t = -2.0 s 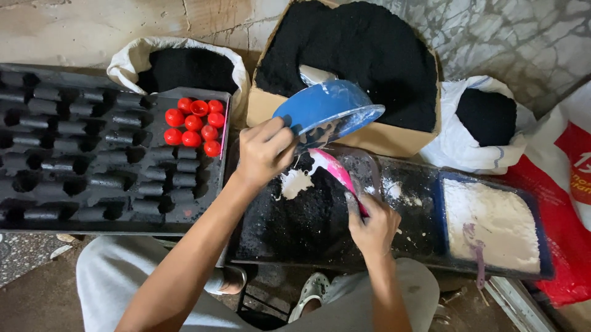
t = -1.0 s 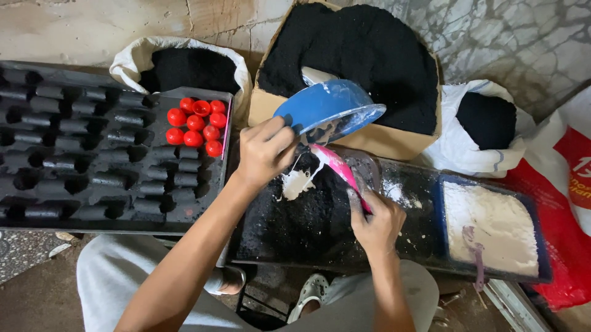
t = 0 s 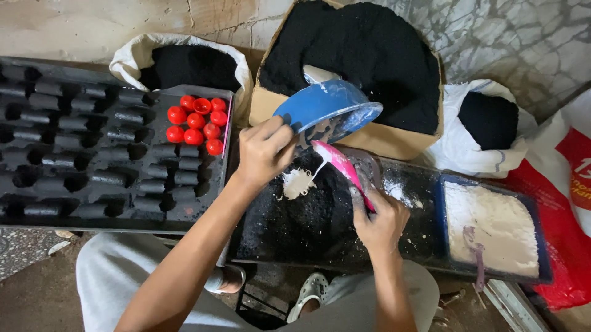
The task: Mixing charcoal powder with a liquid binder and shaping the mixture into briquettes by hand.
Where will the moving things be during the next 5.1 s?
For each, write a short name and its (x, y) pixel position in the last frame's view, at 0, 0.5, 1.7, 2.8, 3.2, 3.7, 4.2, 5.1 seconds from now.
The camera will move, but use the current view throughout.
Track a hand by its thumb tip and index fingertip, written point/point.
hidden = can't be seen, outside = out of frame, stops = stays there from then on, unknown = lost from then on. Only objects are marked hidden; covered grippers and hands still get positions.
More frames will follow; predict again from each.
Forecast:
blue plastic bowl: (328, 112) (326, 112) (325, 114) (328, 185) (334, 186) (349, 168) (420, 194) (421, 202)
pink plastic ladle: (341, 163) (340, 164) (342, 161) (409, 221) stops
left hand: (292, 125)/(282, 147) (294, 126)/(281, 147) (287, 128)/(280, 140) (306, 160)/(301, 165) (299, 163)/(295, 165) (274, 167)/(270, 164) (280, 190)/(277, 176) (283, 202)/(270, 179)
right hand: (353, 189)/(358, 204) (352, 188)/(357, 205) (355, 188)/(360, 199) (371, 192)/(376, 190) (361, 201)/(363, 201) (371, 196)/(371, 193) (438, 237)/(439, 235) (437, 239)/(443, 242)

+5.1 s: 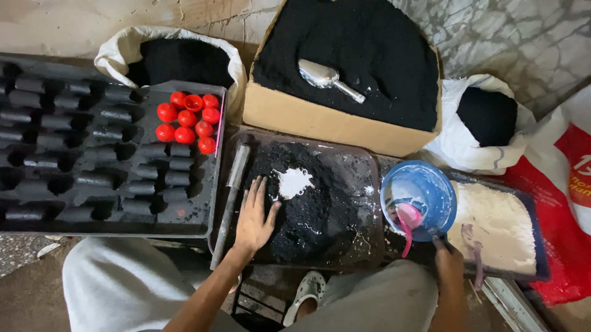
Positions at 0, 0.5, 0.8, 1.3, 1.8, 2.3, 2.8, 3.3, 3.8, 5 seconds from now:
mound of damp charcoal mixture: (297, 205) (297, 205) (297, 205) (291, 196) (289, 196) (285, 196) (284, 195) (285, 196) stops
left hand: (278, 203)/(264, 179) (278, 198)/(264, 175) (277, 195)/(268, 173) (274, 194)/(267, 174) (275, 194)/(267, 174) (273, 194)/(266, 175) (272, 193)/(266, 176) (273, 194)/(266, 176) (273, 195)/(266, 176) (279, 196)/(276, 183)
right hand: (435, 238)/(441, 241) (429, 223)/(433, 217) (308, 221)/(339, 190) (302, 180)/(300, 168) (296, 177)/(306, 171) (286, 191)/(290, 175) (291, 194)/(296, 175) (285, 198)/(293, 182) (284, 200)/(287, 184) (286, 182)/(286, 172)

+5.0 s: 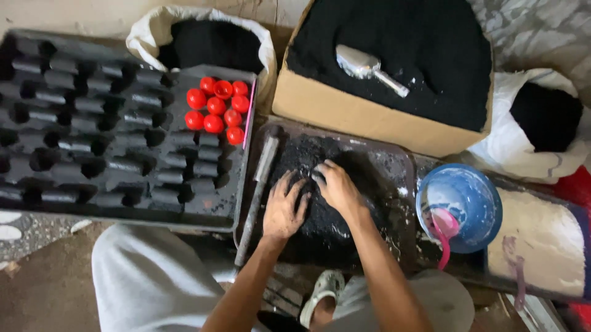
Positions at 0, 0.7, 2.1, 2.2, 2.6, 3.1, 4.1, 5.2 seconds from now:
right hand: (315, 180)/(316, 169) (328, 181)/(330, 174) (319, 203)/(323, 192) (319, 204)/(321, 193) (319, 200)/(327, 204) (333, 201)/(337, 189) (327, 206)/(335, 193) (327, 191)/(336, 179)

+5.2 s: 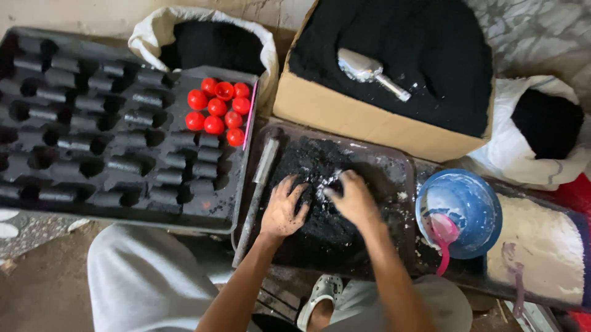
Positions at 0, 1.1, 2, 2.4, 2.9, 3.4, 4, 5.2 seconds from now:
left hand: (308, 203)/(308, 186) (308, 200)/(309, 180) (304, 200)/(307, 177) (305, 198)/(305, 178) (306, 200)/(307, 179) (302, 198)/(304, 180) (317, 198)/(317, 179) (321, 207)/(324, 188)
right hand: (326, 194)/(335, 183) (320, 203)/(324, 183) (316, 206)/(315, 197) (325, 216)/(331, 196) (316, 221)/(318, 196) (317, 209)/(320, 192) (337, 191)/(336, 186) outside

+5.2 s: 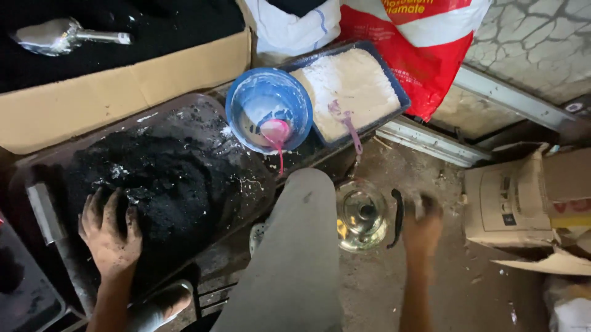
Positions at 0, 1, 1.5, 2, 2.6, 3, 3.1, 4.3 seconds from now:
steel kettle with black handle: (360, 216) (380, 227) (363, 196) (340, 155) (135, 231) (101, 243) (99, 244) (44, 267)
left hand: (131, 210)/(117, 191) (130, 214)/(115, 193) (121, 219)/(105, 199) (86, 226)/(73, 205) (64, 235)/(54, 213) (60, 237)/(48, 217) stops
right hand: (409, 200)/(422, 194) (415, 223)/(418, 226) unknown

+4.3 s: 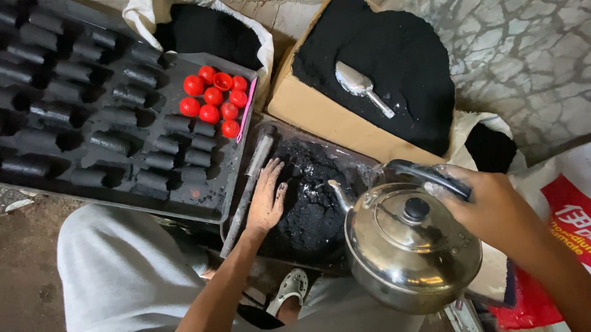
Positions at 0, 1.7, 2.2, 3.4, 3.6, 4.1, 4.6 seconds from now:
steel kettle with black handle: (413, 243) outside outside outside stops
left hand: (284, 185)/(283, 164) (302, 190)/(301, 169) (306, 194)/(305, 172) (300, 192)/(300, 170) (302, 182)/(300, 159) (306, 172)/(308, 164) (305, 176)/(305, 170)
right hand: (438, 194)/(432, 180) outside outside (404, 284)/(408, 280) (369, 257)/(384, 245) (296, 197)/(321, 174) (303, 190)/(311, 182)

